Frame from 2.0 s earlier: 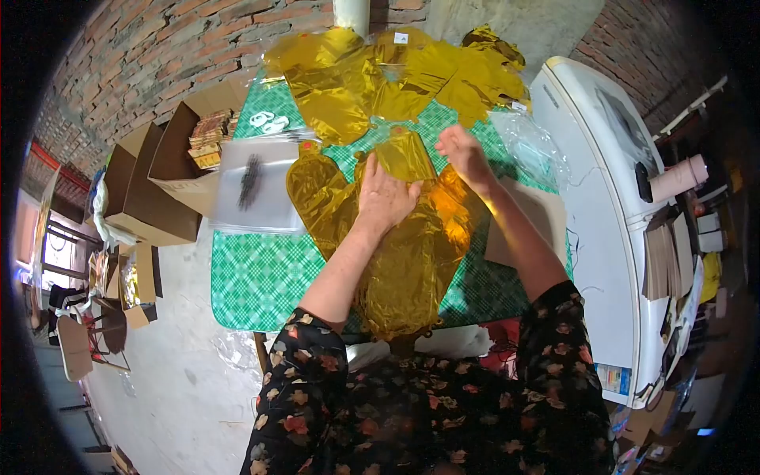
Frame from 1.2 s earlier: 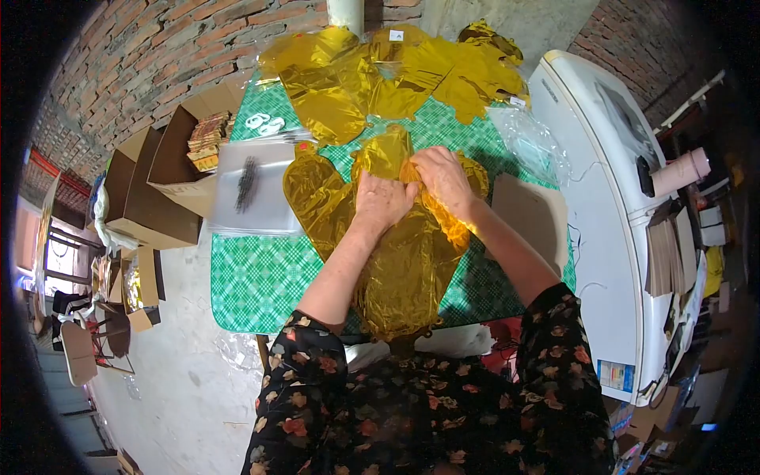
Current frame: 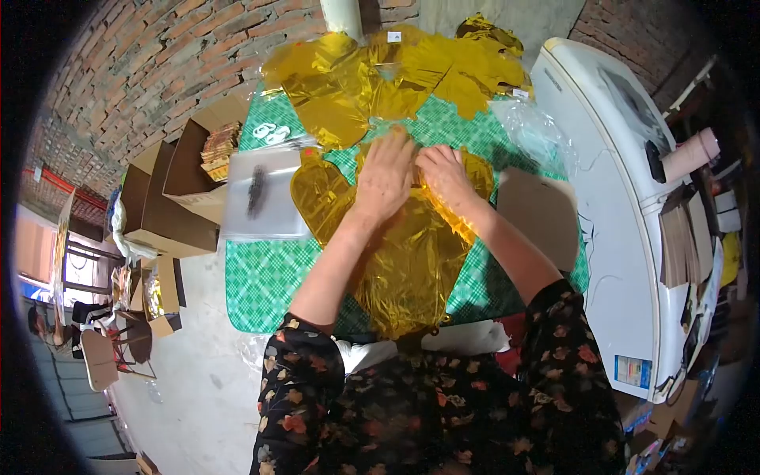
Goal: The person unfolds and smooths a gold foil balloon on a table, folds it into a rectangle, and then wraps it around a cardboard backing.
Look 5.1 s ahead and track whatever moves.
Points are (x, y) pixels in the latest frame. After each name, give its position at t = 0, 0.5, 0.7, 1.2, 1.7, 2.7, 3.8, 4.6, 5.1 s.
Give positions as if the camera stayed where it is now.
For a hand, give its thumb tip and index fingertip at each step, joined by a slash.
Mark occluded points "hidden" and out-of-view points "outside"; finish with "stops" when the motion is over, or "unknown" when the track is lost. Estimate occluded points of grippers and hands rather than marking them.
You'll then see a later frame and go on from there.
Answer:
right hand: (424, 171)/(417, 161) (427, 168)/(418, 159) (425, 161)/(417, 154) (419, 148)/(413, 142) (438, 209)/(439, 204) (426, 164)/(418, 156) (475, 169)/(483, 159) (405, 157)/(408, 163) (440, 216)/(435, 188)

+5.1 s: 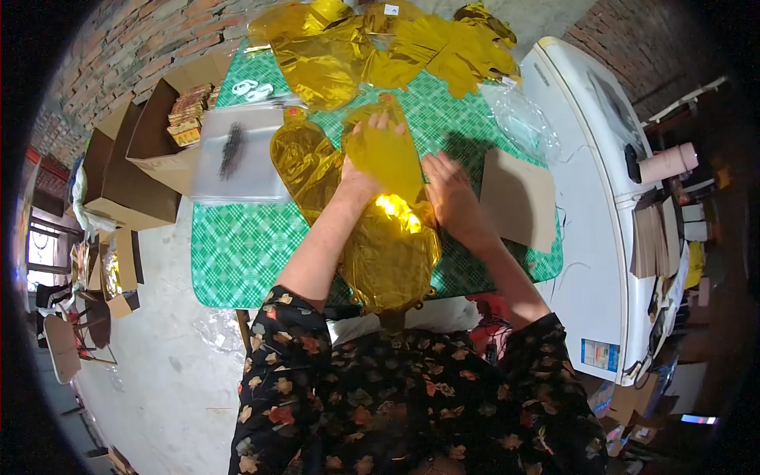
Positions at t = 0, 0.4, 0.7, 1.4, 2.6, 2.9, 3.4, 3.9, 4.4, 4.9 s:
left hand: (402, 160)/(400, 124) (401, 163)/(401, 123) (403, 164)/(408, 124) (402, 161)/(402, 120) (401, 161)/(400, 125) (400, 149)/(398, 121) (378, 132)/(361, 136) (366, 156)/(352, 135) (392, 170)/(396, 140) unknown
right hand: (427, 188)/(425, 159) (418, 191)/(417, 160) (417, 188)/(415, 159) (417, 188)/(413, 162) (411, 177)/(410, 150) (411, 177)/(410, 150) (410, 176)/(409, 150) (405, 178)/(409, 147) (403, 179)/(408, 147) (418, 214)/(417, 183)

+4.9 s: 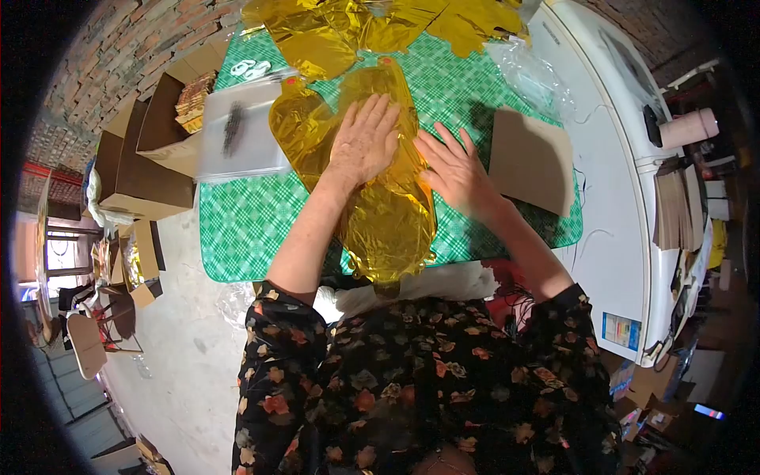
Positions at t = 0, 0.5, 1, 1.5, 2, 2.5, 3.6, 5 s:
right hand: (424, 176)/(420, 143) (431, 214)/(438, 212) (432, 233)/(437, 227) (411, 150)/(410, 120) (411, 150)/(410, 121) (409, 150)/(411, 122) (439, 171)/(429, 144) (387, 128)/(392, 105)

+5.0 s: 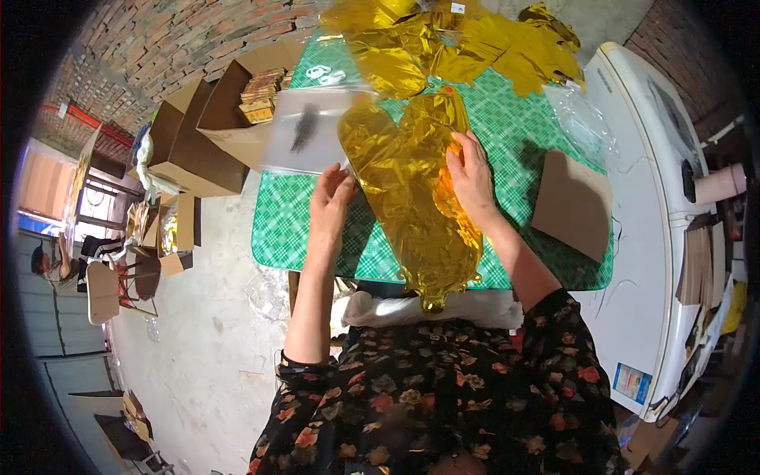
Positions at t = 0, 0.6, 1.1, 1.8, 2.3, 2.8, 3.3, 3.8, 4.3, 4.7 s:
left hand: (346, 178)/(338, 165) (367, 190)/(347, 168) (394, 218)/(397, 197) (402, 217)/(414, 199) (405, 214)/(415, 191) (398, 211)/(403, 184) (356, 187)/(349, 177) (387, 172)/(384, 165) (388, 166)/(384, 153) (393, 156)/(397, 144)
right hand: (449, 154)/(457, 134) (461, 147)/(463, 132) (481, 143)/(477, 128) (476, 166)/(478, 148) (475, 167)/(478, 150) (473, 170)/(476, 151) (464, 174)/(471, 153) (454, 183)/(456, 163) (438, 175)/(432, 148) (433, 179)/(426, 150)

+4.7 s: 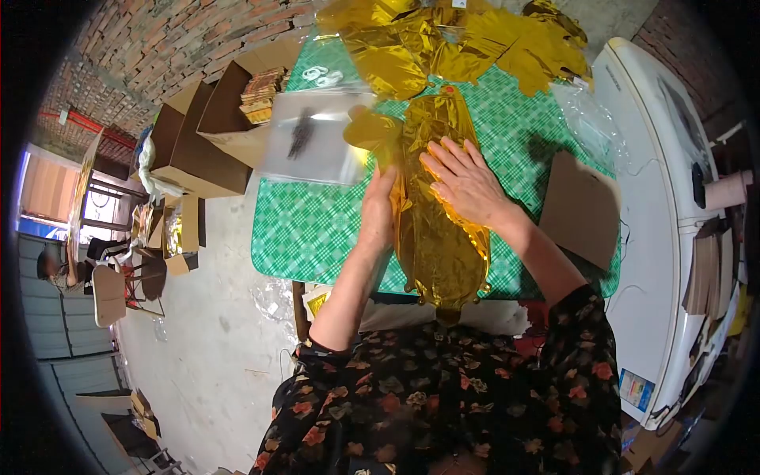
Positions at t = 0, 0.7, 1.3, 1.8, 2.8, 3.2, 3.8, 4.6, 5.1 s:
left hand: (392, 164)/(397, 149) (458, 184)/(438, 149) (466, 192)/(446, 157) (463, 196)/(451, 175) (457, 201)/(442, 171) (462, 196)/(450, 160) (464, 195)/(454, 159) (464, 194)/(455, 159) (459, 191)/(446, 155)
right hand: (435, 184)/(427, 154) (439, 185)/(431, 150) (460, 170)/(452, 129) (449, 180)/(441, 130) (427, 182)/(428, 153) (431, 155)/(435, 148) (465, 104)/(467, 97) (430, 133)/(417, 108) (455, 176)/(446, 142)

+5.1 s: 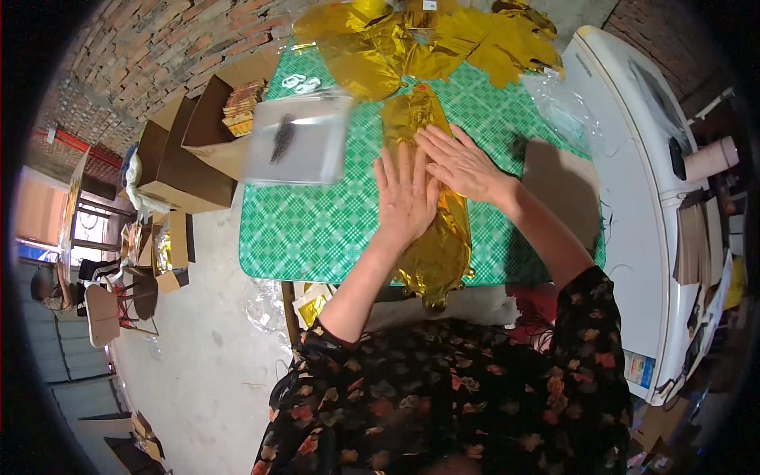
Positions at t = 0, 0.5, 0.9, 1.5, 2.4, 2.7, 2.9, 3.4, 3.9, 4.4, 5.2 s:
gold foil balloon: (426, 192) (425, 194) (425, 192) (423, 188) (425, 190) (426, 195) (429, 201) (430, 202) (431, 204) (431, 204) (429, 215)
left hand: (436, 182)/(421, 148) (420, 128)/(420, 102) (429, 132)/(435, 109) (435, 140)/(437, 109) unknown
right hand: (431, 167)/(420, 136) (432, 173)/(424, 143) (431, 180)/(423, 148) (407, 220)/(380, 184) (441, 298)/(422, 270) (431, 283)/(421, 268) (425, 290)/(419, 275) (446, 279)/(440, 257) (465, 269)/(457, 251) (471, 272)/(462, 254) (457, 269)/(454, 262)

